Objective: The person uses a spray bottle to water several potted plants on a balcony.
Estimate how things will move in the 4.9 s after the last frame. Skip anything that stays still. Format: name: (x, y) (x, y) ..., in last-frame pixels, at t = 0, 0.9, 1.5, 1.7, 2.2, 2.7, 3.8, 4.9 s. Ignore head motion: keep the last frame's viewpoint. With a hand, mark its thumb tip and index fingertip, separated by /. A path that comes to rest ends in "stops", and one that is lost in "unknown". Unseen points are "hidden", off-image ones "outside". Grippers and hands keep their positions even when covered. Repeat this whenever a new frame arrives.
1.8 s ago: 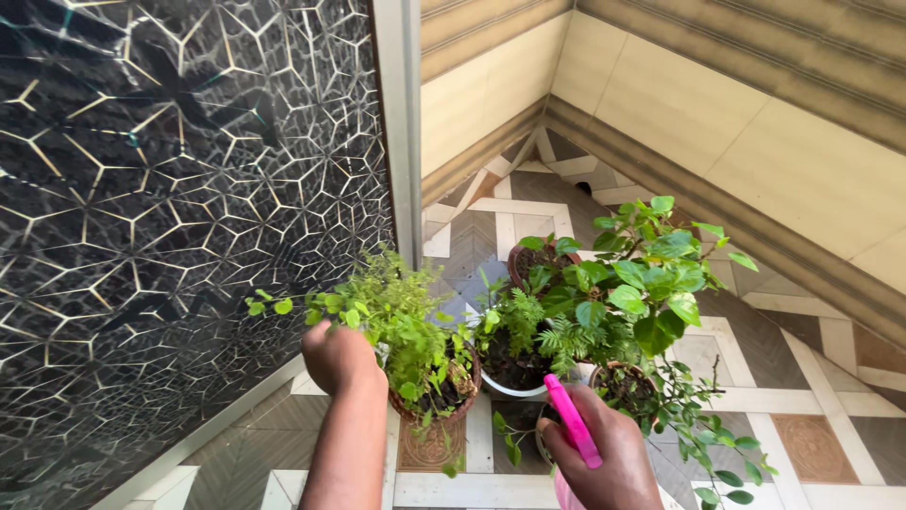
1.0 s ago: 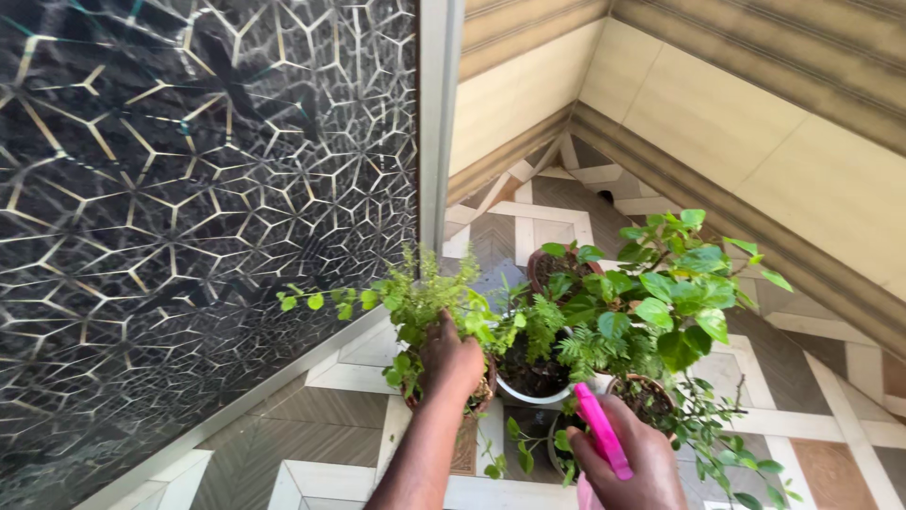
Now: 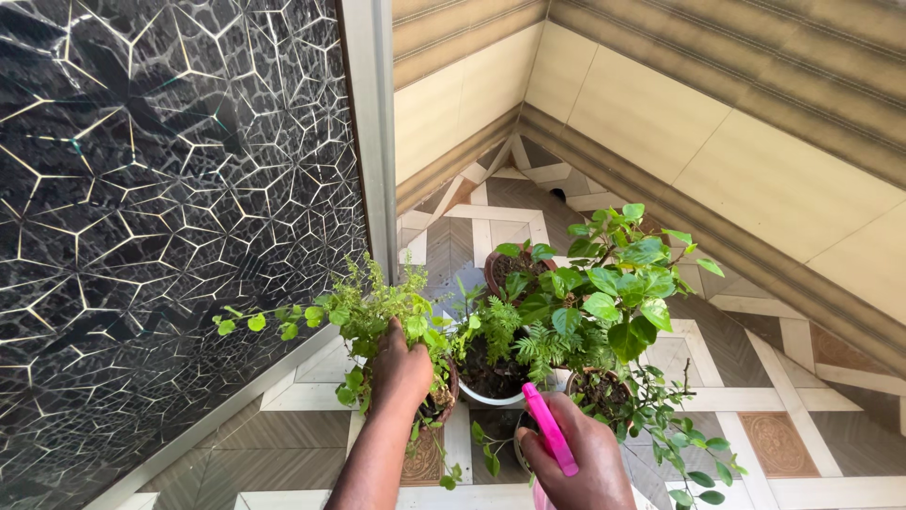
pink spray bottle: (555, 445) (558, 443) (557, 444) (558, 444) (554, 444) (525, 385) (633, 421) (559, 438)
left hand: (416, 343)/(389, 316) (388, 307)/(399, 316) (444, 365)/(423, 337) (447, 367)/(423, 337) (444, 360)/(419, 331) (448, 367)/(423, 332) (362, 278)/(353, 277) (452, 420)/(431, 357)
right hand: (522, 435)/(531, 402) (525, 434)/(535, 402) (524, 434)/(534, 398) (525, 433)/(535, 400) (524, 435)/(534, 404) (452, 350)/(454, 329) (595, 422)/(606, 406) (534, 435)/(545, 407)

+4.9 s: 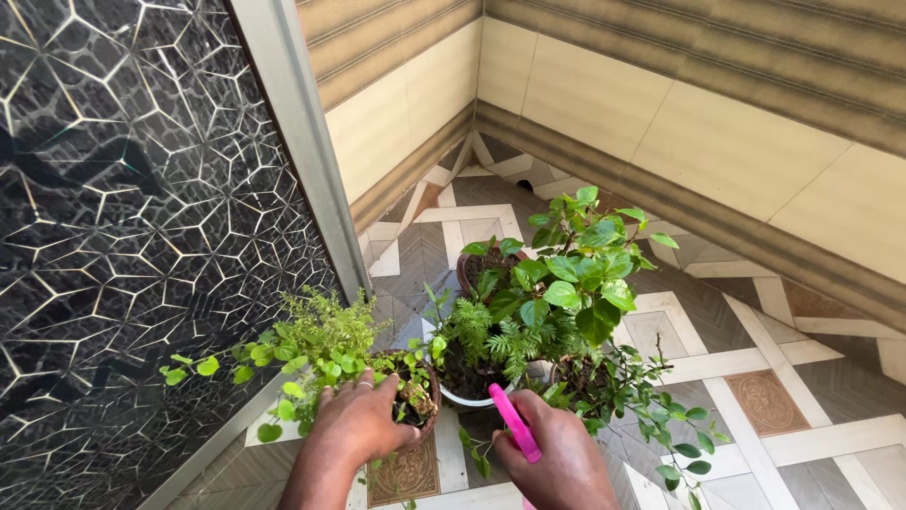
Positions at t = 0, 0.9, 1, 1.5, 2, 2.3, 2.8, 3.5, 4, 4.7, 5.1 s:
left hand: (415, 435)/(391, 372) (189, 370)/(213, 368) (208, 363)/(239, 362) (300, 326)/(300, 311) (285, 328)/(288, 317) (233, 381)/(271, 377) (323, 374)/(331, 378) (359, 335)/(344, 340) (362, 333)/(353, 333) (341, 328)/(344, 339) (354, 324)/(324, 320)
right hand: (496, 438)/(506, 407) (499, 435)/(509, 396) (496, 434)/(507, 392) (500, 437)/(510, 399) (504, 439)/(508, 405) (512, 436)/(512, 409) (502, 435)/(505, 398) (509, 434)/(514, 403) (506, 435)/(512, 399) (507, 434)/(525, 421) (509, 432)/(521, 411)

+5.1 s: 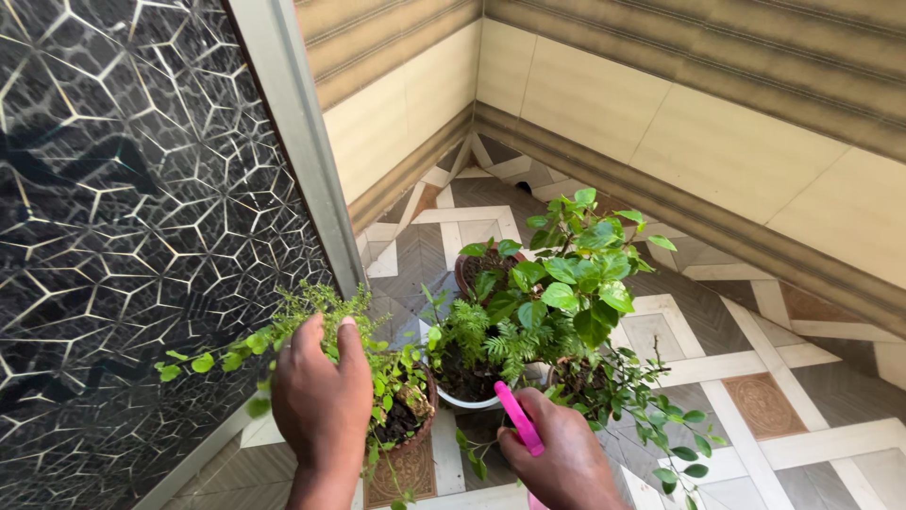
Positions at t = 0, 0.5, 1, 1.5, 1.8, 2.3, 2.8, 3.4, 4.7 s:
pink spray bottle: (525, 432) (520, 431) (537, 424) (563, 437) (549, 438) (541, 440) (535, 442) (532, 440) (531, 447)
left hand: (347, 324)/(317, 320) (388, 322)/(330, 292) (399, 339)/(369, 315) (378, 321)/(380, 301) (384, 413)/(368, 441) (352, 404)/(354, 404) (361, 387)/(374, 387) (360, 401)/(343, 377) (400, 418)/(379, 381)
right hand: (501, 434)/(514, 412) (498, 436)/(508, 405) (511, 427)/(518, 397) (532, 427)/(547, 414) (521, 434)/(537, 420) (514, 435)/(533, 423) (508, 440)/(523, 424) (506, 440)/(521, 427) (507, 448)/(523, 434)

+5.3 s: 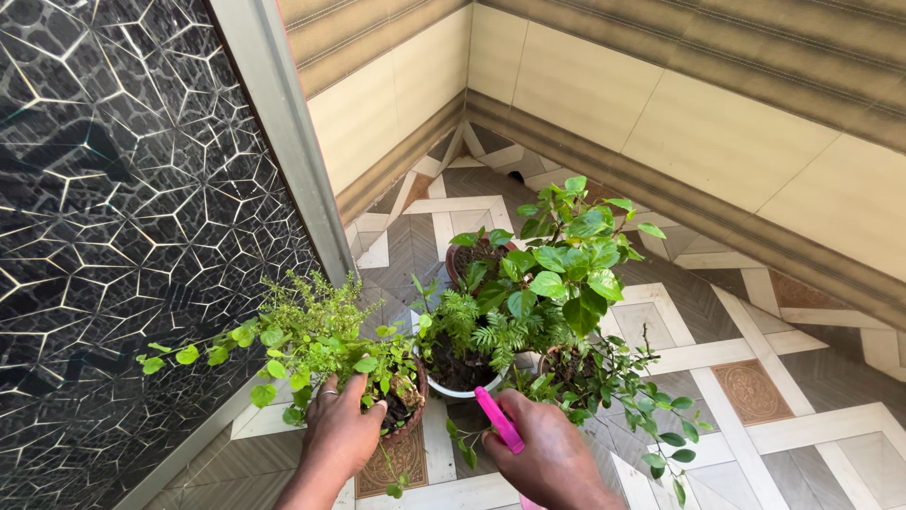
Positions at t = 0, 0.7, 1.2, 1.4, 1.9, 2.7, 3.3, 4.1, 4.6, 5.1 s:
pink spray bottle: (510, 435) (507, 438) (501, 439) (490, 441) (489, 442) (488, 442) (487, 439) (514, 420) (554, 408) (549, 415)
left hand: (382, 406)/(361, 373) (382, 406)/(359, 373) (375, 394)/(352, 368) (328, 373)/(323, 365) (306, 377)/(284, 360) (306, 360)/(302, 340) (281, 361)/(290, 365) (349, 325)/(297, 287) (442, 327)/(397, 295) (440, 366)/(408, 329)
right hand: (487, 439)/(500, 422) (484, 439)/(493, 414) (478, 441)/(487, 418) (473, 442)/(481, 430) (471, 448)/(477, 421) (470, 449)/(476, 422) (470, 446)/(478, 421) (498, 428)/(507, 408) (532, 410)/(548, 402) (525, 417)/(541, 407)

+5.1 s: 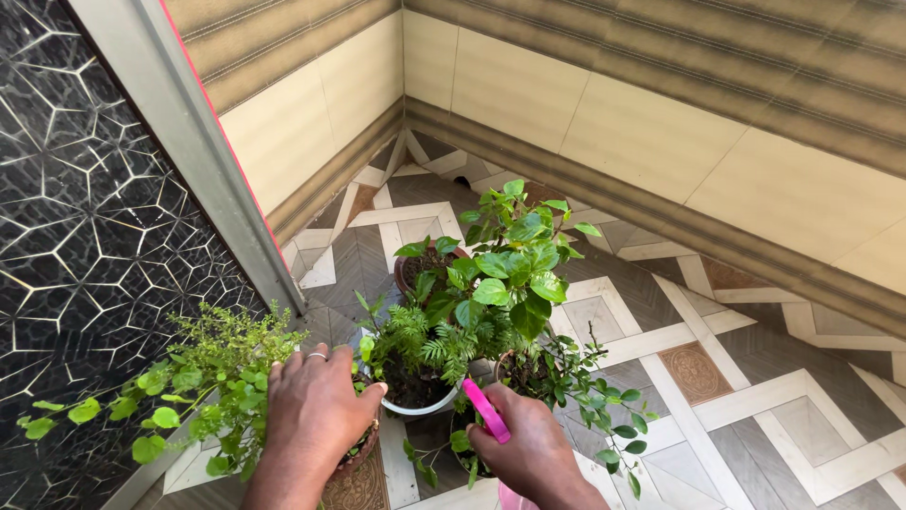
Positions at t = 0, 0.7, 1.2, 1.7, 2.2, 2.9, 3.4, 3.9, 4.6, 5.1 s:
pink spray bottle: (495, 426) (491, 426) (487, 423) (487, 423) (486, 425) (498, 435) (516, 428) (570, 416) (521, 418) (488, 431)
left hand: (381, 388)/(345, 351) (379, 379)/(342, 345) (367, 372)/(327, 351) (366, 378)/(323, 378) (370, 378)/(327, 372) (400, 445)/(364, 418) (399, 386)/(353, 373) (414, 376)/(382, 334) (398, 396)/(358, 372) (410, 421)/(371, 402)
right hand: (472, 431)/(488, 418) (472, 430)/(491, 421) (472, 433)/(485, 418) (470, 434)/(483, 416) (471, 434)/(484, 420) (469, 440)/(488, 423) (489, 424)/(498, 394) (546, 385)/(554, 378) (501, 417)/(511, 396) (468, 442)/(479, 416)

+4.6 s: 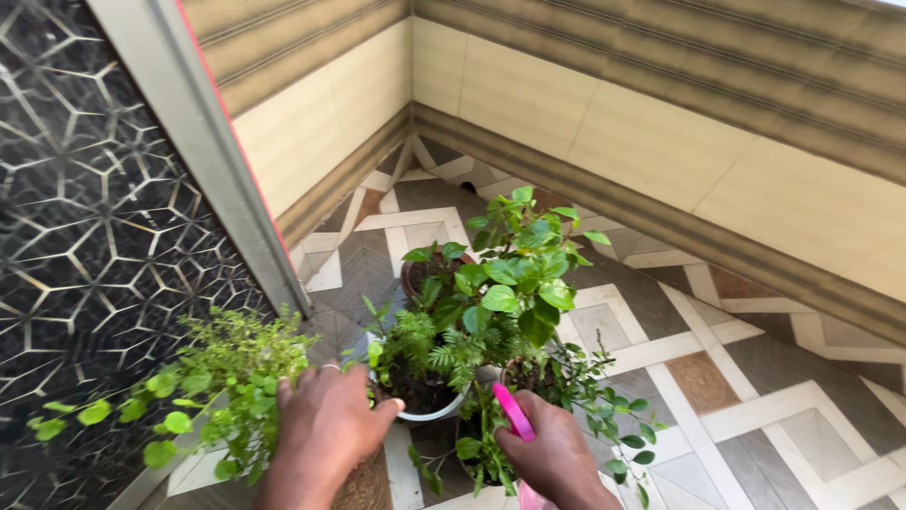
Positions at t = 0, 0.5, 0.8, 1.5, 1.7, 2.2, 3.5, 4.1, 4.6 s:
pink spray bottle: (521, 428) (488, 440) (489, 438) (493, 438) (490, 437) (496, 435) (495, 436) (487, 444) (489, 445)
left hand: (398, 406)/(358, 380) (409, 431)/(371, 411) (414, 428)/(374, 403) (323, 363)/(263, 343) (333, 374)/(278, 357) (381, 417)/(333, 392) (380, 417)/(339, 415) (375, 406)/(325, 391) (369, 377)/(317, 377)
right hand: (502, 427)/(511, 406) (468, 452)/(478, 425) (467, 449)/(477, 411) (470, 450)/(480, 415) (469, 452)/(477, 410) (470, 449)/(481, 416) (471, 451)/(482, 414) (469, 456)/(476, 419) (470, 459)/(481, 433)

